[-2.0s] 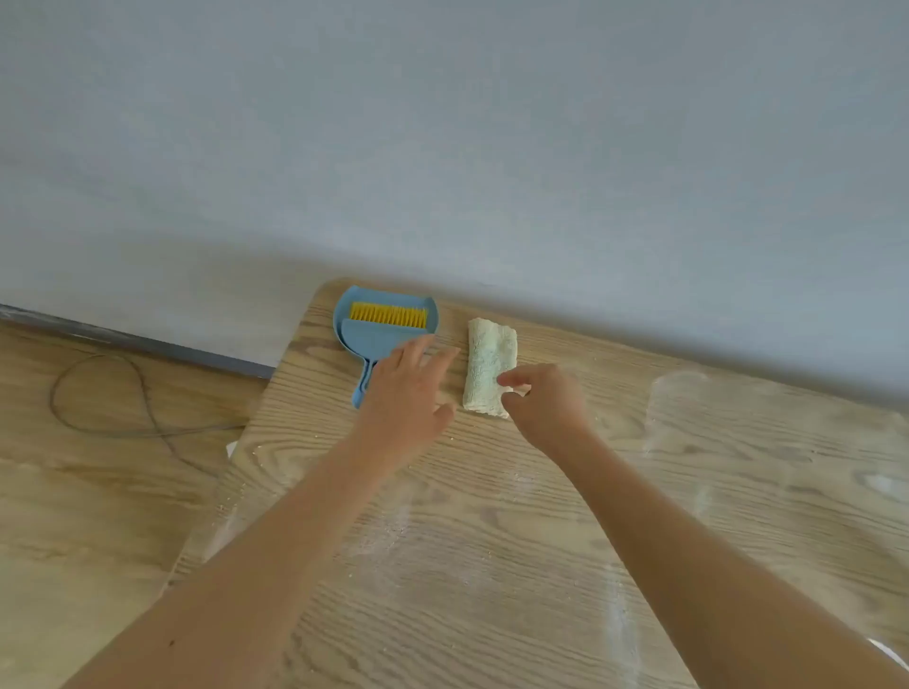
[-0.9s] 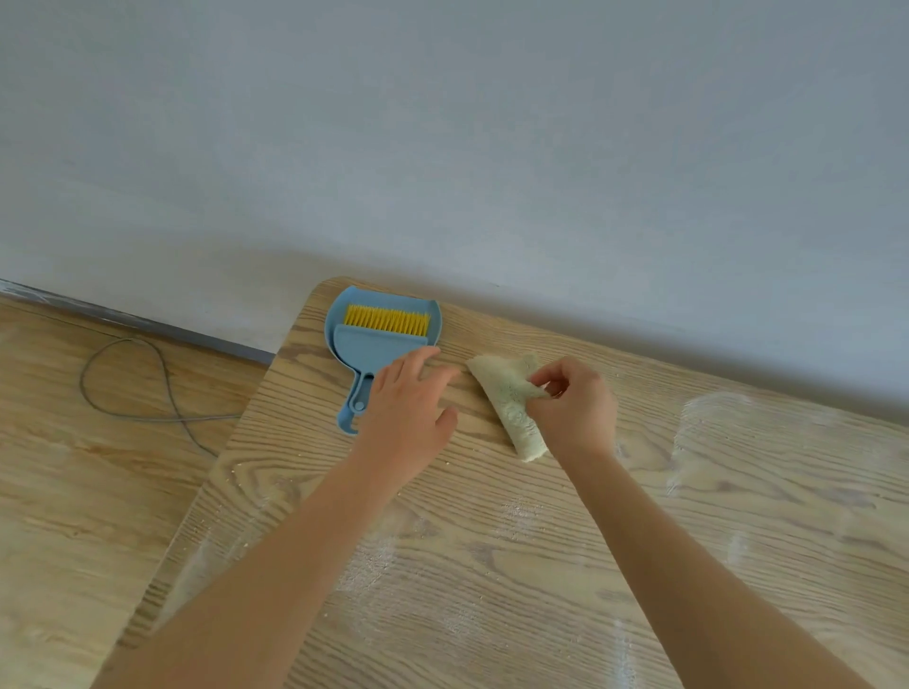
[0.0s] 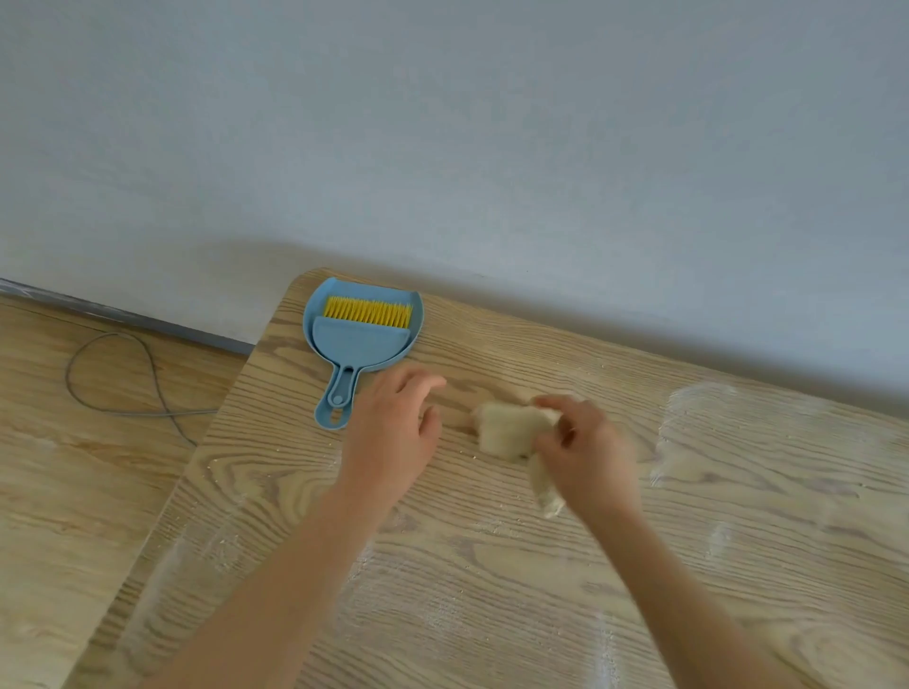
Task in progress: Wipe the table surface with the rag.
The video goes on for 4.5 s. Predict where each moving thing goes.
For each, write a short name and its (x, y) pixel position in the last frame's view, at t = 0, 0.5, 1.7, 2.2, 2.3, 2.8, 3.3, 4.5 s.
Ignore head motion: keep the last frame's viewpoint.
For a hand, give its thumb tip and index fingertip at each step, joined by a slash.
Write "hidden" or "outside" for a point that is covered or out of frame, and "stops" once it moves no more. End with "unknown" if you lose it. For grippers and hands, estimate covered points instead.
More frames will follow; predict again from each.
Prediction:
pale yellow rag: (523, 438) (565, 368) (408, 297) (295, 379) (298, 427) (473, 333) (452, 403) (448, 392)
blue dustpan with yellow-bristled brush: (362, 331) (362, 331) (271, 237) (274, 259) (290, 275) (347, 316) (362, 324) (362, 324)
left hand: (433, 407)/(440, 381) (370, 400)/(349, 351) (251, 306)/(248, 263) (250, 325)/(252, 287) (262, 339)/(267, 303) (312, 376)/(320, 339) (348, 402)/(347, 360) (314, 478)/(334, 441)
right hand: (544, 430)/(533, 399) (577, 395)/(577, 361) (426, 296)/(423, 276) (328, 394)/(285, 373) (338, 437)/(288, 421) (491, 357)/(479, 323) (478, 411)/(459, 383) (477, 426)/(448, 385)

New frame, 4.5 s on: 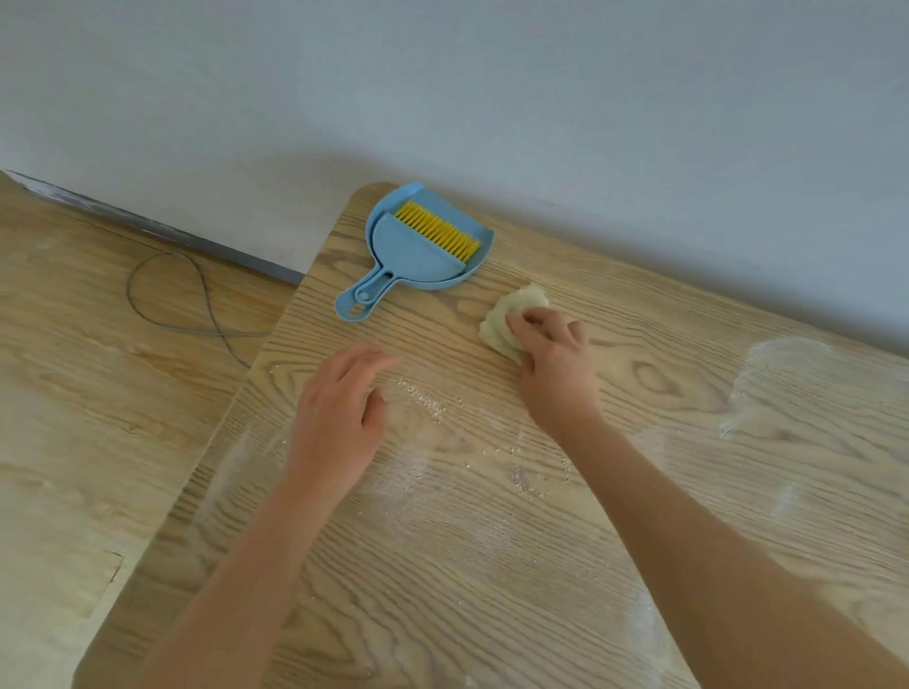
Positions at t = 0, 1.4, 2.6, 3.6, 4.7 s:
pale yellow rag: (511, 321) (339, 381) (481, 325) (492, 439) (204, 409)
left hand: (374, 391)/(395, 357) (252, 416)/(265, 378) (311, 421)/(331, 380) (396, 433)/(427, 394) (126, 454)/(157, 399)
right hand: (538, 359)/(512, 314) (373, 402)/(336, 377) (505, 352)/(480, 313) (521, 445)/(488, 418) (218, 445)/(203, 413)

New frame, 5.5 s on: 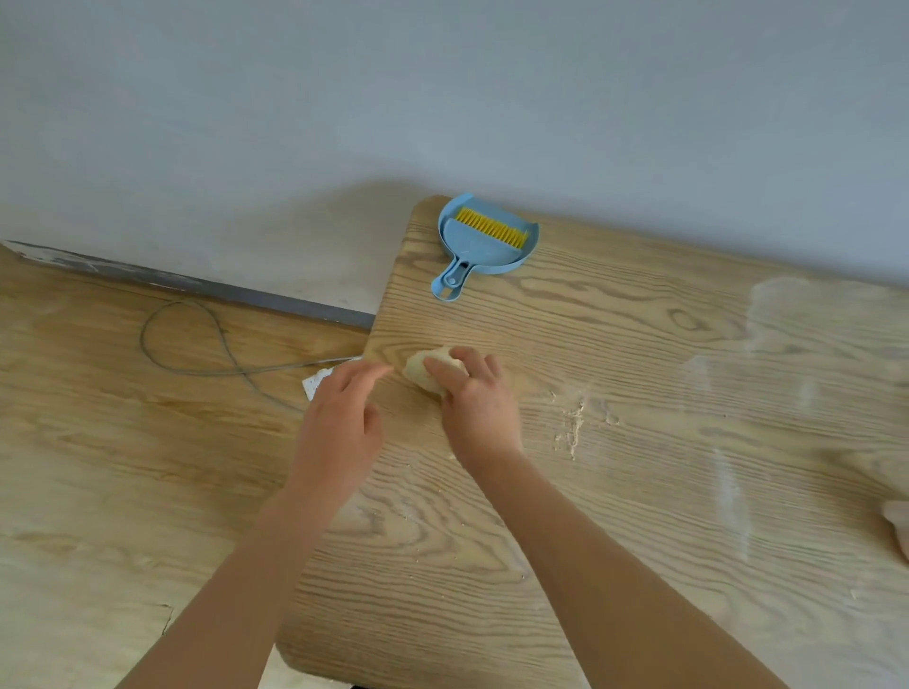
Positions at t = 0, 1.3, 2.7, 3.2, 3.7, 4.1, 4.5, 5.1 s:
pale yellow rag: (429, 371) (486, 414) (340, 513) (502, 470) (358, 566) (519, 473) (450, 490) (657, 368)
left hand: (366, 403)/(390, 362) (325, 454)/(331, 394) (292, 524)/(300, 459) (310, 544)/(329, 488) (282, 557)/(296, 496) (328, 541)/(350, 486) (361, 521)/(384, 465) (479, 440)/(504, 398)
right hand: (461, 397)/(430, 364) (505, 440)/(488, 407) (347, 554)/(325, 518) (517, 482)/(499, 454) (376, 601)/(348, 566) (528, 483)/(516, 460) (466, 521)/(443, 492) (676, 375)/(675, 337)

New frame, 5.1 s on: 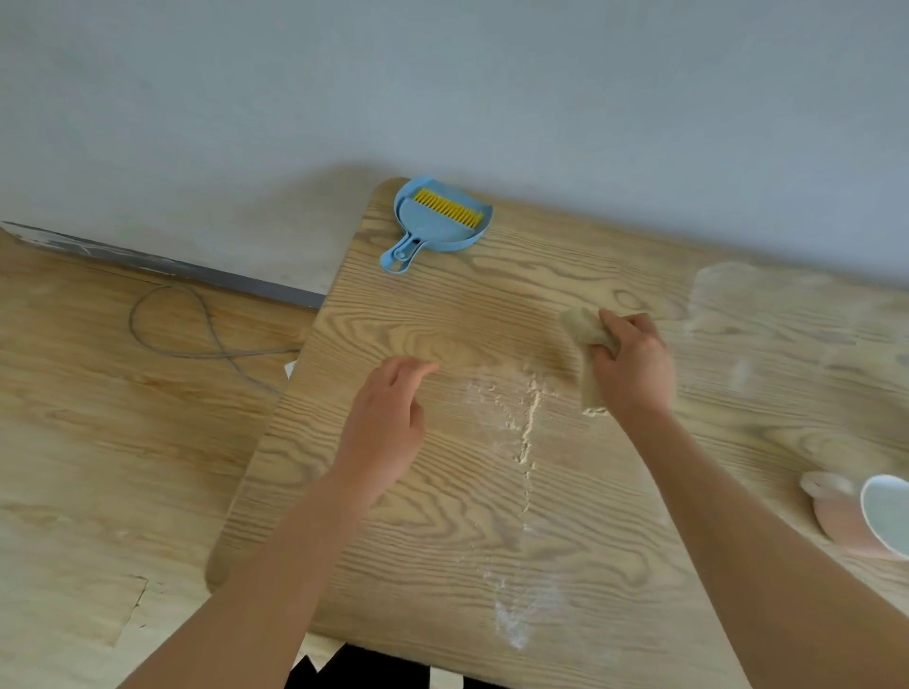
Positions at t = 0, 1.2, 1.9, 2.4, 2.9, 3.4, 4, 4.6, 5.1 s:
pale yellow rag: (587, 338) (462, 366) (409, 401) (324, 456) (370, 508) (413, 618) (524, 508) (524, 484) (321, 584)
left hand: (408, 398)/(433, 359) (424, 368)/(441, 332) (359, 400)/(373, 358) (254, 449)/(267, 401) (278, 504)/(296, 460) (360, 562)/(374, 512) (412, 617)/(421, 563) (359, 595)/(359, 537) (242, 567)/(262, 499)
right hand: (603, 343)/(605, 308) (490, 367)/(455, 355) (440, 395)/(400, 397) (355, 456)/(331, 436) (396, 535)/(378, 521) (453, 624)/(415, 620) (552, 519)/(531, 502) (544, 499)/(520, 470) (355, 602)/(310, 588)

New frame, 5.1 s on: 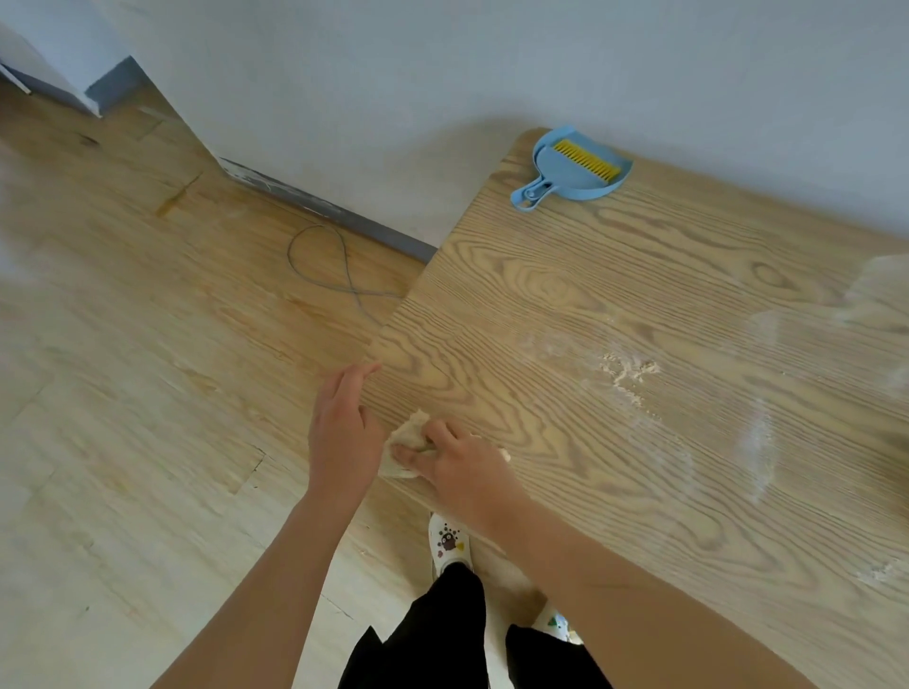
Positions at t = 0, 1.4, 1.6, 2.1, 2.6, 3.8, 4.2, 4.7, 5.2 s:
pale yellow rag: (406, 446) (505, 298) (582, 310) (562, 291) (658, 339) outside outside (861, 266) (908, 250)
left hand: (353, 407)/(377, 360) (423, 317)/(455, 293) (446, 310)/(479, 289) (489, 307)/(521, 286) (503, 303)/(533, 282) (751, 279)/(791, 244) (858, 242)/(890, 209) (825, 249)/(847, 217) (795, 250)/(820, 220)
right hand: (430, 468)/(397, 447) (520, 329)/(505, 307) (591, 346)/(578, 316) (573, 311)/(566, 290) (674, 352)/(670, 325) outside outside (881, 289)/(869, 262) outside

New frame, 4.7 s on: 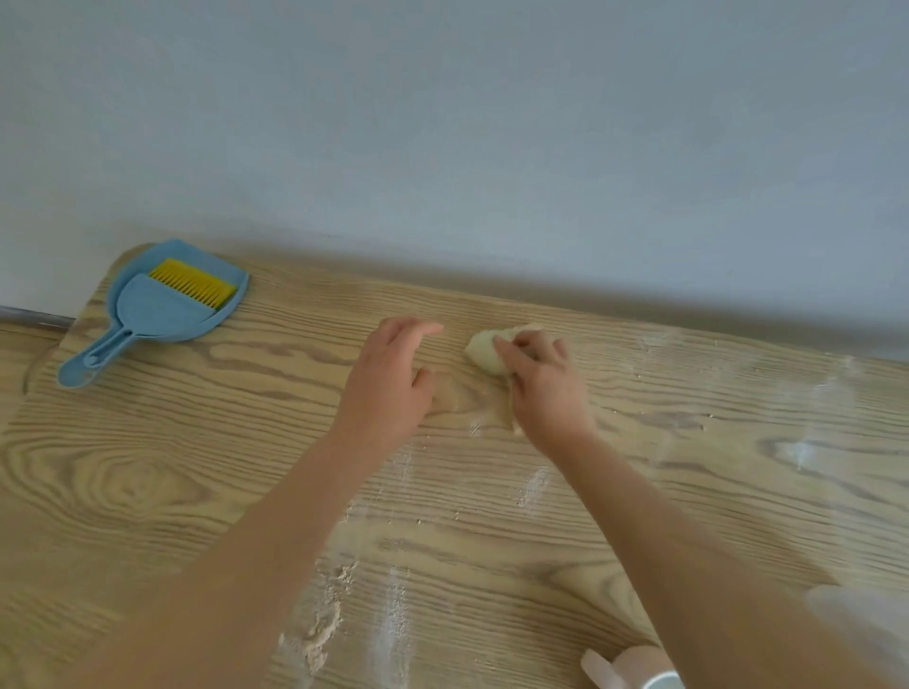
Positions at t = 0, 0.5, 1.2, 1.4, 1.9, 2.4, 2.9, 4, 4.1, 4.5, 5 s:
pale yellow rag: (493, 354) (538, 320) (493, 353) (382, 426) (436, 347) (292, 507) (262, 441) (371, 549) (397, 540) (472, 637) outside
left hand: (425, 363)/(440, 321) (391, 375)/(407, 335) (343, 393)/(376, 350) (304, 401)/(342, 356) (247, 434)/(288, 383) (215, 441)/(252, 386) (169, 463)/(204, 404) (296, 472)/(344, 428) (298, 478)/(348, 436) (373, 544)/(420, 505) (527, 660)/(570, 611)
right hand: (513, 377)/(501, 345) (555, 335)/(550, 304) (512, 377)/(502, 341) (413, 452)/(384, 415) (459, 364)/(452, 329) (324, 492)/(287, 475) (303, 451)/(253, 437) (405, 570)/(371, 529) (434, 561)/(407, 514) (513, 683)/(493, 616) outside

